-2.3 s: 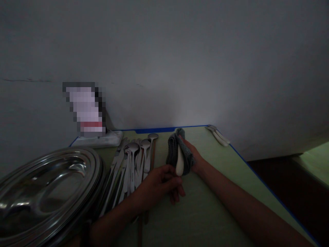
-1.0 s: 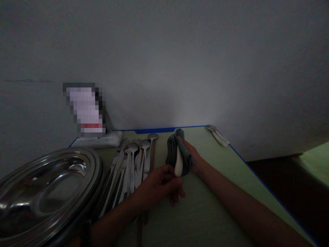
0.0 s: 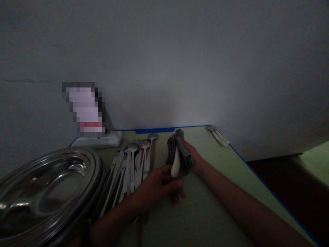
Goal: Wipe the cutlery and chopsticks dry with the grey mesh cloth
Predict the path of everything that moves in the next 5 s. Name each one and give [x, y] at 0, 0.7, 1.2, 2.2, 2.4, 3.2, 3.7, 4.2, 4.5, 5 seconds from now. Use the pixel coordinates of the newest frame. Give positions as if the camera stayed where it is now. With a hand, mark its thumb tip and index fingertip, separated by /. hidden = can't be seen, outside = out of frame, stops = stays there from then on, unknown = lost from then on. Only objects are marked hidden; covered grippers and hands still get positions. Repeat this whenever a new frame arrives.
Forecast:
grey mesh cloth: [181, 150] [181, 150] [181, 150] [181, 150] [181, 150] [182, 158] [181, 156] [182, 155] [183, 155] [178, 157]
fork with white handle: [177, 158] [178, 157] [177, 157] [177, 158] [177, 158] [176, 164] [175, 161] [176, 161] [176, 162] [172, 166]
left hand: [184, 183]/[181, 180] [183, 182]/[184, 179] [184, 180]/[182, 180] [184, 181]/[183, 181] [184, 181]/[183, 181] [181, 175]/[183, 183] [178, 173]/[183, 181] [180, 174]/[182, 183] [179, 174]/[183, 183] [174, 168]/[179, 181]
right hand: [177, 137]/[173, 141] [177, 136]/[173, 142] [177, 137]/[172, 142] [177, 137]/[173, 142] [177, 137]/[173, 142] [177, 149]/[174, 147] [177, 145]/[174, 148] [180, 136]/[170, 145] [186, 131]/[168, 141] [174, 138]/[170, 145]

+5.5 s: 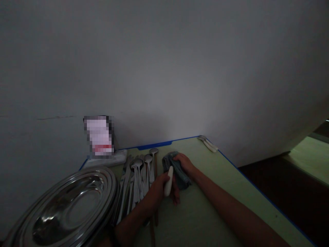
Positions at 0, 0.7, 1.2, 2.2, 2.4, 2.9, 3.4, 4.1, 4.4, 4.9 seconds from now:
grey mesh cloth: [177, 171] [179, 168] [178, 169] [178, 171] [178, 171] [176, 164] [175, 165] [177, 170] stops
left hand: [171, 175]/[175, 183] [171, 169]/[176, 178] [170, 168]/[178, 179] [176, 171]/[180, 176] [177, 172]/[179, 176] [174, 171]/[171, 161] [174, 171]/[164, 156] stops
right hand: [174, 158]/[171, 157] [178, 146]/[169, 154] [173, 156]/[170, 156] [173, 159]/[171, 159] [171, 158]/[171, 160] [174, 149]/[170, 157] [174, 151]/[169, 157] [173, 160]/[170, 157] [170, 157]/[168, 159] [170, 158]/[169, 159]

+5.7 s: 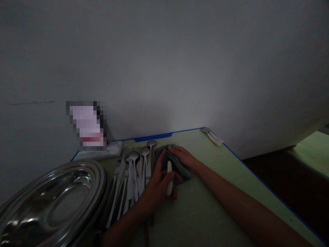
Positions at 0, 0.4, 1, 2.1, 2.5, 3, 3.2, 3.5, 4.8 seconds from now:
left hand: [174, 171]/[165, 151] [174, 171]/[165, 151] [174, 171]/[165, 152] [175, 170]/[168, 153] [175, 170]/[167, 152] [171, 168]/[170, 155] stops
right hand: [168, 147]/[166, 153] [168, 153]/[166, 153] [167, 151]/[165, 153] [177, 138]/[165, 151] [176, 145]/[169, 150] [178, 144]/[169, 145] [178, 143]/[168, 146] [177, 146]/[168, 147] [179, 149]/[170, 147]

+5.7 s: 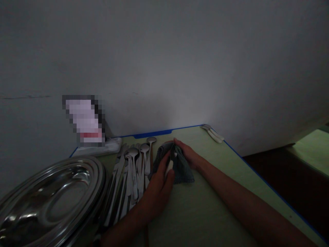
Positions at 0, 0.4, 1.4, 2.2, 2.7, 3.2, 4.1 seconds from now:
grey mesh cloth: [176, 163] [176, 164] [178, 155] [180, 156] [175, 157] [174, 159] [175, 149]
fork with white handle: [170, 165] hidden hidden [169, 160] [168, 162] [171, 160] [178, 156]
right hand: [172, 141]/[165, 145] [170, 153]/[166, 150] [182, 138]/[172, 135] [186, 131]/[170, 135] [175, 146]/[167, 140] [168, 148]/[166, 144] [176, 136]/[173, 138]

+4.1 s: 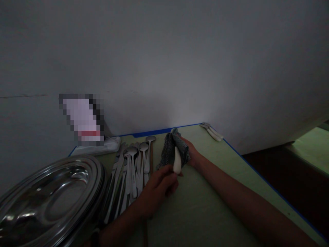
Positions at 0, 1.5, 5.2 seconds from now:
left hand: [176, 173]/[179, 179] [184, 179]/[178, 180] [184, 178]/[180, 180]

